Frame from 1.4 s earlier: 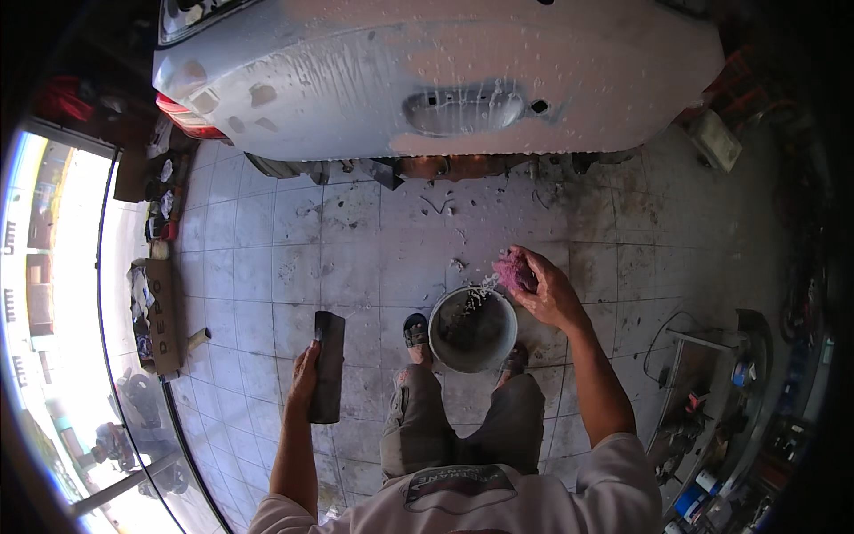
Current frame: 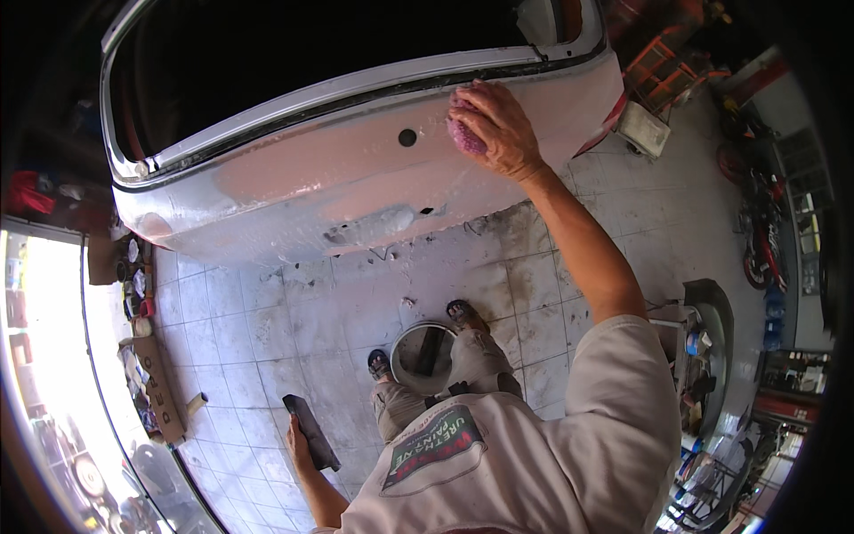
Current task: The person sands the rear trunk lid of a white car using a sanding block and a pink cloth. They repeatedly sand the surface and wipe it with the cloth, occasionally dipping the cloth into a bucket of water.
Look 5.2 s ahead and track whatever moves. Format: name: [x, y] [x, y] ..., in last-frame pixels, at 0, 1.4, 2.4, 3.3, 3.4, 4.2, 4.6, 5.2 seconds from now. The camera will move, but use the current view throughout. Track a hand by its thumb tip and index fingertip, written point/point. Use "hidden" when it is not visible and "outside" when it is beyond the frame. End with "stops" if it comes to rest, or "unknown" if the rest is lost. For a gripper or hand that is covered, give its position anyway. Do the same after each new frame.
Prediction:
pink cloth: [466, 131] [586, 78] [643, 206] [609, 35] [602, 32] [594, 19] [628, 93] [647, 129]
white sanding block with black sandpaper: [312, 433] hidden [630, 211] [592, 34] [583, 30] [575, 21] [633, 95] [651, 144]
right hand: [459, 142]/[452, 111] [578, 87]/[579, 62] [638, 203]/[630, 223] [596, 15]/[585, 23] [590, 12]/[577, 19] [582, 1]/[572, 9] [625, 94]/[609, 99] [658, 137]/[627, 141]

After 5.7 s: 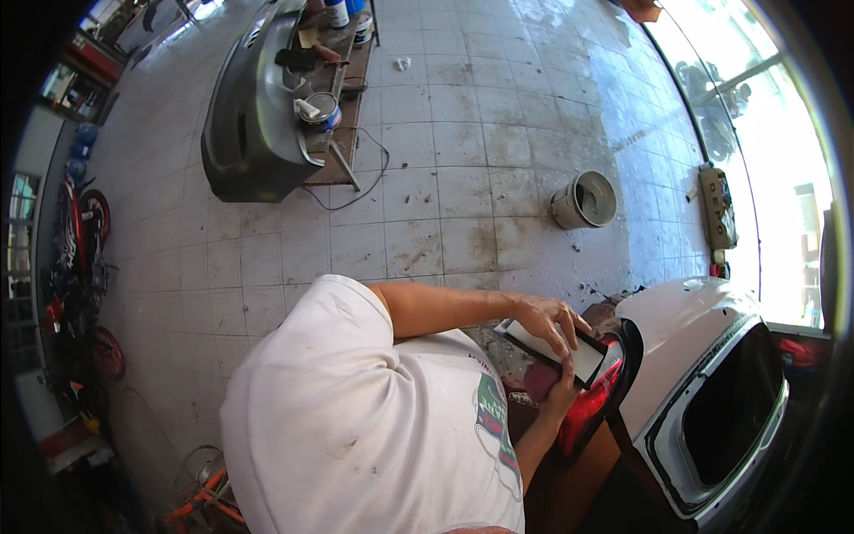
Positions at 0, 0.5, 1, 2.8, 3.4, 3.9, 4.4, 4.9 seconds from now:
pink cloth: [540, 382] hidden hidden [420, 369] [373, 413] [343, 390] [352, 387] [362, 415]
white sanding block with black sandpaper: [554, 347] [499, 357] hidden [449, 361] [402, 424] [363, 412] [372, 409] [383, 432]
flat metal scraper: hidden hidden hidden [414, 115] [610, 305] [655, 356] [647, 366] [649, 363]
left hand: [556, 356]/[571, 347] [305, 317]/[298, 314] [363, 163]/[361, 160] [401, 80]/[404, 88] [626, 309]/[622, 311] [664, 367]/[663, 368] [661, 370]/[663, 370] [655, 376]/[657, 374]
right hand: [570, 357]/[565, 350] [492, 368]/[504, 376] [504, 363]/[516, 376] [443, 356]/[441, 374] [398, 425]/[388, 425] [362, 416]/[352, 421] [369, 412]/[356, 418] [381, 435]/[368, 438]

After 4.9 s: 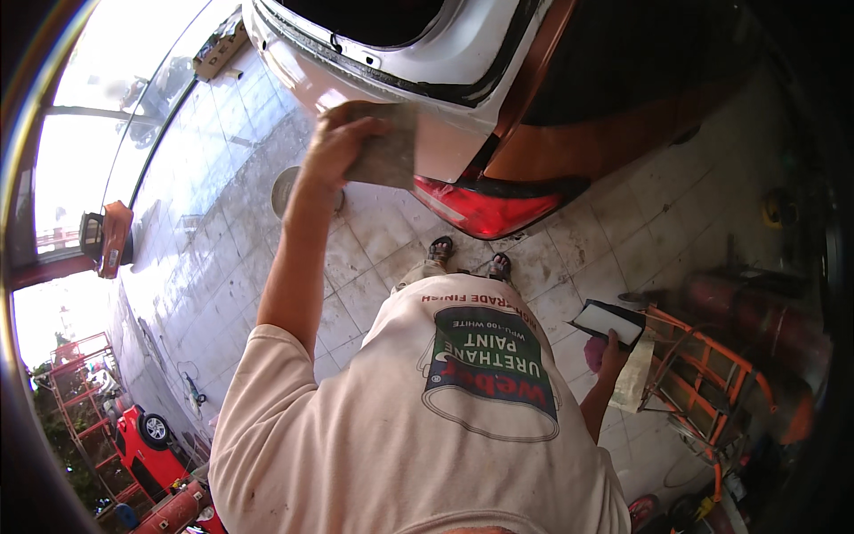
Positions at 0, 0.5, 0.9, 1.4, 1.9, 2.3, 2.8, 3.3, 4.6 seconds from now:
pink cloth: [595, 352] [601, 351] [600, 342] [600, 338] [605, 337] [603, 335] hidden hidden [483, 338]
white sanding block with black sandpaper: [608, 323] [612, 320] [610, 311] [609, 306] [611, 305] [608, 305] [597, 333] [562, 350] [503, 317]
flat metal scraper: [383, 144] [395, 148] [418, 162] [470, 204] [449, 166] [396, 193] [316, 92] [295, 74] [264, 87]
left hand: [392, 124]/[390, 109] [407, 128]/[406, 112] [416, 129]/[415, 115] [465, 178]/[468, 155] [450, 145]/[444, 128] [389, 170]/[389, 153] [338, 100]/[341, 77] [321, 76]/[326, 57] [267, 89]/[268, 86]
right hand: [610, 330]/[619, 332] [617, 326]/[629, 325] [614, 317]/[625, 315] [614, 313]/[625, 309] [616, 312]/[626, 308] [613, 311]/[622, 305] [584, 336]/[596, 336] [554, 353]/[567, 357] [497, 317]/[509, 325]

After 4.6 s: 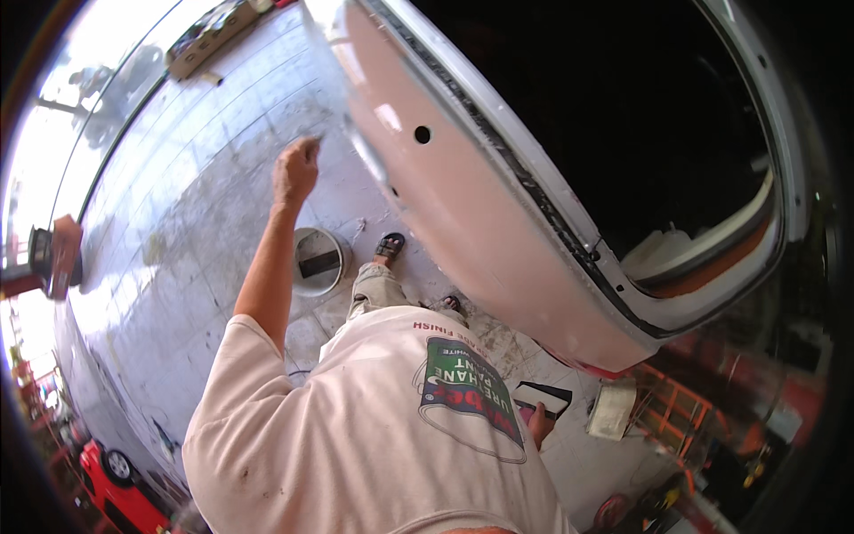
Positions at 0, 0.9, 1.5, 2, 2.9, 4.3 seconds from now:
pink cloth: [526, 417] [508, 352] [491, 297] [400, 438] [385, 294] outside
white sanding block with black sandpaper: [542, 399] [498, 341] [460, 291] [364, 433] [352, 286] [329, 88]
flat metal scraper: [315, 143] [378, 428] [376, 512] hidden hidden hidden
left hand: [320, 148]/[320, 143] [376, 438]/[374, 436] [383, 513]/[383, 509] [352, 470]/[319, 460] [289, 253]/[348, 235] [397, 83]/[408, 54]
right hand: [540, 402]/[543, 404] [513, 288]/[520, 278] [466, 298]/[474, 281] [372, 440]/[370, 424] [338, 259]/[347, 193] outside

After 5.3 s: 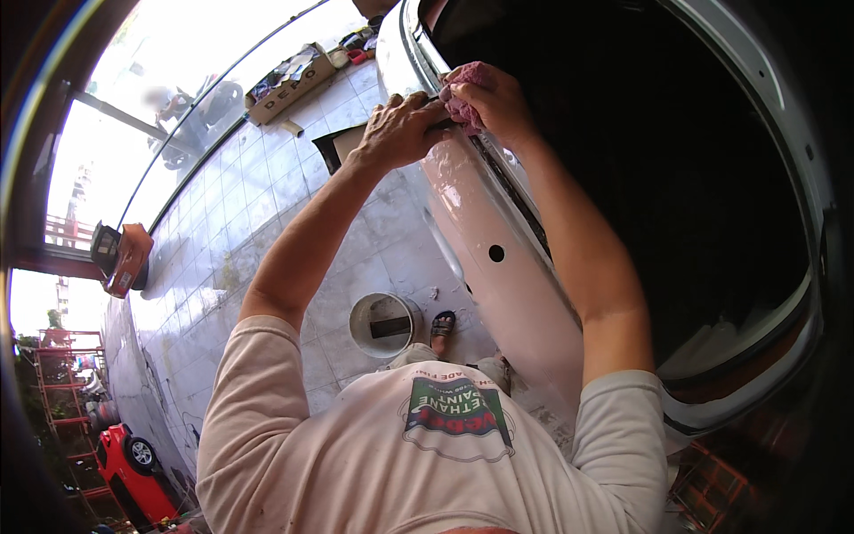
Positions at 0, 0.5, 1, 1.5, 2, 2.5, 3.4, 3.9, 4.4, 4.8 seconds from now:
pink cloth: [466, 96] [470, 97] [479, 95] [467, 100] [480, 102] [479, 99] [470, 93] [412, 112] [479, 101] [482, 96]
white sanding block with black sandpaper: [374, 139] [365, 125] [400, 181] [406, 210] [383, 142] [384, 155] [384, 167] [406, 225] [408, 198] [391, 166]
left hand: [445, 134]/[451, 111] [435, 122]/[440, 102] [467, 174]/[470, 142] [473, 197]/[479, 165] [450, 147]/[456, 117] [457, 158]/[462, 133] [463, 173]/[465, 140] [478, 211]/[488, 179] [476, 191]/[484, 163] [467, 161]/[467, 138]
right hand: [455, 87]/[448, 82] [458, 85]/[451, 78] [467, 80]/[462, 75] [452, 93]/[447, 87] [469, 90]/[462, 83] [467, 88]/[459, 83] [459, 78]/[452, 73] [402, 111]/[400, 109] [468, 89]/[462, 87] [471, 83]/[466, 81]

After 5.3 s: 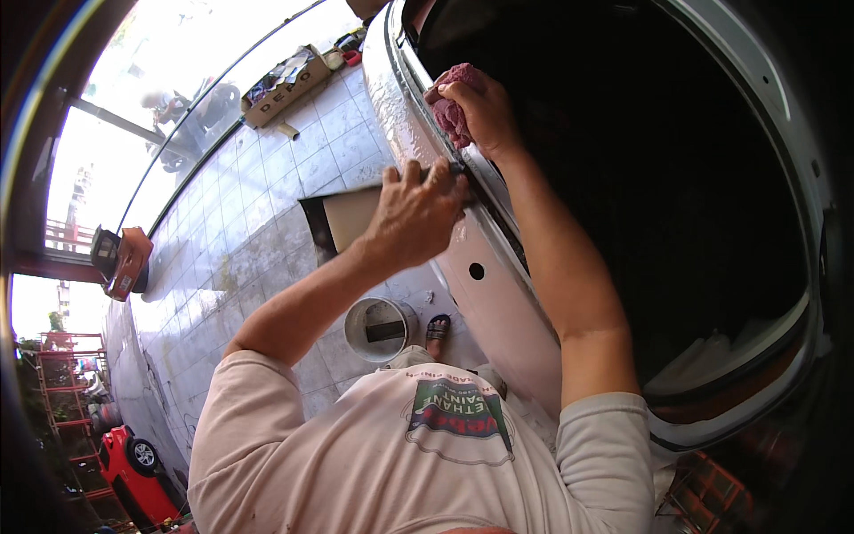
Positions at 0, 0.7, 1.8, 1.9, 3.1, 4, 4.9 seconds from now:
pink cloth: [454, 103] [440, 100] [469, 110] [468, 107] [431, 110] [444, 109] [447, 107]
white sanding block with black sandpaper: [374, 214] [366, 222] [372, 164] [366, 153] [370, 211] [373, 221] [417, 314]
left hand: [452, 195]/[454, 169] [451, 213]/[448, 178] [430, 150]/[437, 124] [434, 158]/[441, 132] [447, 202]/[450, 171] [456, 221]/[460, 189] [470, 339]/[492, 298]
right hand: [445, 85]/[436, 84] [425, 84]/[422, 87] [459, 90]/[452, 89] [461, 90]/[455, 89] [414, 90]/[406, 93] [432, 87]/[422, 91] [436, 87]/[426, 84]

